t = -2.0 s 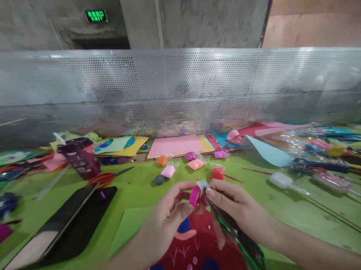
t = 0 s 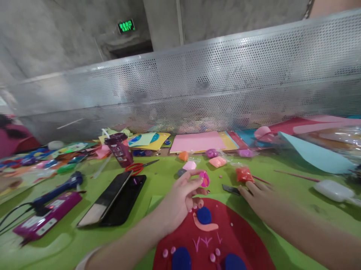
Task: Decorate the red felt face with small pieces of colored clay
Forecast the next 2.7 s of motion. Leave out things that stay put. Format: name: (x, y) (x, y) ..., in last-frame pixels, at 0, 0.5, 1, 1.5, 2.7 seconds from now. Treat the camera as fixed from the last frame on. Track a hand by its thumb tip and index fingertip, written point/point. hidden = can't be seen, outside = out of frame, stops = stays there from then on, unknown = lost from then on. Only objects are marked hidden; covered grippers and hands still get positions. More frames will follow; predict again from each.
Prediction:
green and black utility knife: (244, 194) (245, 185) (237, 195) (238, 195) (243, 199)
left hand: (205, 178)/(203, 173) (206, 181)/(208, 174) (210, 190)/(210, 177) (214, 192)/(210, 179) (210, 195)/(207, 177)
right hand: (260, 196)/(239, 189) (254, 199)/(215, 188) (250, 202)/(216, 187) (247, 200)/(215, 187) (248, 204)/(217, 190)

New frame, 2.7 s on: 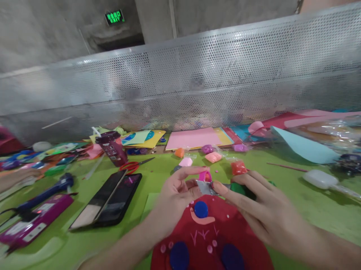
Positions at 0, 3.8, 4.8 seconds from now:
pink plastic bottle cap: (205, 177) (197, 176) (210, 190)
green and black utility knife: (238, 191) (242, 221) (245, 188)
left hand: (207, 188)/(203, 172) (191, 161)/(199, 177) (206, 190)/(210, 183)
right hand: (243, 195)/(213, 183) (234, 213)/(205, 199) (235, 196)/(229, 185)

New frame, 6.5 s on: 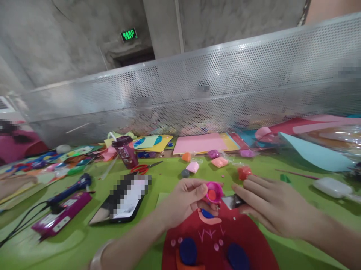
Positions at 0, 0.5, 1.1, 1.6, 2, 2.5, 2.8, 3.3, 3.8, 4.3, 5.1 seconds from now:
pink plastic bottle cap: (213, 193) (215, 195) (212, 192) (210, 188) (214, 192) (209, 186) (212, 189) (212, 192) stops
green and black utility knife: (249, 196) (249, 195) (249, 193) (250, 188) (248, 192) (250, 186) (247, 193) (250, 190) (248, 191) stops
left hand: (208, 187)/(217, 193) (213, 196)/(217, 189) (212, 191)/(214, 189) (210, 188)/(211, 189) (212, 189)/(214, 189) (206, 180)/(210, 185) (210, 187)/(213, 186) (210, 188)/(210, 192) (211, 188)/(212, 190) (211, 190)/(213, 189) (209, 192)/(215, 188)
right hand: (245, 207)/(236, 193) (243, 204)/(236, 192) (240, 199)/(234, 187) (243, 193)/(237, 181) (239, 199)/(233, 190) (245, 191)/(238, 179) (239, 198)/(233, 190) (240, 196)/(235, 185) (239, 198)/(234, 188) (237, 198)/(233, 188) (240, 202)/(233, 191)

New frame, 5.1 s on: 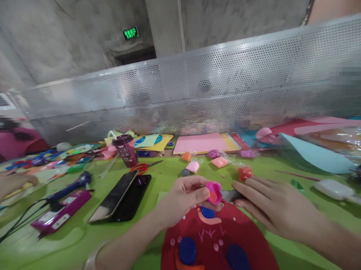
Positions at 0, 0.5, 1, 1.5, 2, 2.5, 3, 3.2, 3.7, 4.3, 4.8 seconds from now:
pink plastic bottle cap: (214, 193) (216, 195) (217, 196) (216, 197) (216, 194) (211, 186) (216, 194) (215, 195) (213, 193) (213, 198) (217, 200)
green and black utility knife: (250, 194) (250, 195) (250, 194) (249, 195) (251, 190) (252, 188) (249, 198) (249, 200) (249, 199) (246, 201) (254, 191)
left hand: (209, 192)/(215, 187) (213, 194)/(217, 189) (220, 198)/(217, 193) (219, 198)/(216, 194) (217, 189)/(214, 192) (210, 183)/(212, 189) (212, 187)/(224, 183) (212, 189)/(224, 183) (219, 198)/(220, 186) (225, 211)/(219, 188) (232, 218)/(223, 193)
right hand: (240, 202)/(233, 191) (242, 202)/(233, 191) (239, 200)/(234, 190) (240, 201)/(236, 192) (240, 198)/(237, 187) (244, 194)/(238, 183) (243, 206)/(233, 191) (242, 208)/(233, 192) (241, 207)/(231, 193) (240, 210)/(235, 201) (251, 197)/(242, 184)

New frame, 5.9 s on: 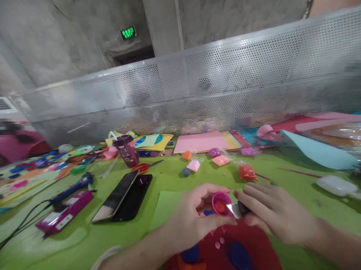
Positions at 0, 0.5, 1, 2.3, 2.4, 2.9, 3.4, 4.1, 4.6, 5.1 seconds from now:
pink plastic bottle cap: (222, 204) (225, 209) (227, 211) (206, 182) (205, 182) (217, 199) (220, 196) (219, 197) (220, 193) (220, 193)
green and black utility knife: (248, 205) (248, 210) (248, 213) (288, 168) (267, 164) (256, 202) (256, 201) (247, 197) (253, 183) (246, 196)
left hand: (237, 223)/(229, 194) (240, 227)/(235, 197) (241, 230)/(236, 198) (214, 189)/(211, 173) (215, 191)/(211, 174) (227, 211)/(213, 193) (226, 208)/(218, 189) (224, 204)/(219, 189) (225, 200)/(216, 189) (223, 200)/(216, 188)
right hand: (249, 218)/(239, 202) (248, 225)/(236, 206) (248, 233)/(238, 209) (277, 164)/(260, 159) (264, 166)/(253, 163) (244, 200)/(232, 194) (248, 205)/(235, 195) (238, 199)/(242, 200) (245, 187)/(248, 189) (240, 201)/(246, 203)

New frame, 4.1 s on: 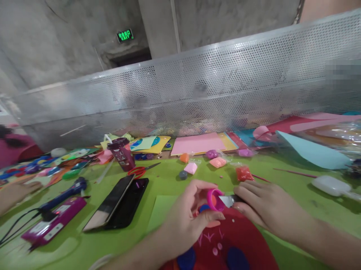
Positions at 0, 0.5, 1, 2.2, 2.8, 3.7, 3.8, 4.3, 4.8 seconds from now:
pink plastic bottle cap: (216, 200) (216, 196) (216, 197) (213, 192) (211, 189) (220, 205) (220, 205) (222, 207) (224, 210)
green and black utility knife: (244, 200) (250, 185) (243, 199) (253, 199) (248, 183) (246, 205) (246, 205) (247, 206) (248, 208)
left hand: (221, 208)/(216, 192) (222, 203)/(213, 192) (220, 204)/(213, 191) (220, 203)/(211, 188) (214, 197)/(210, 183) (218, 204)/(223, 196) (218, 204)/(224, 197) (219, 208)/(226, 199) (223, 210)/(229, 201)
right hand: (235, 203)/(239, 203) (241, 190)/(245, 191) (237, 205)/(243, 206) (250, 208)/(246, 198) (241, 187)/(228, 164) (243, 206)/(246, 212) (244, 206)/(246, 212) stops

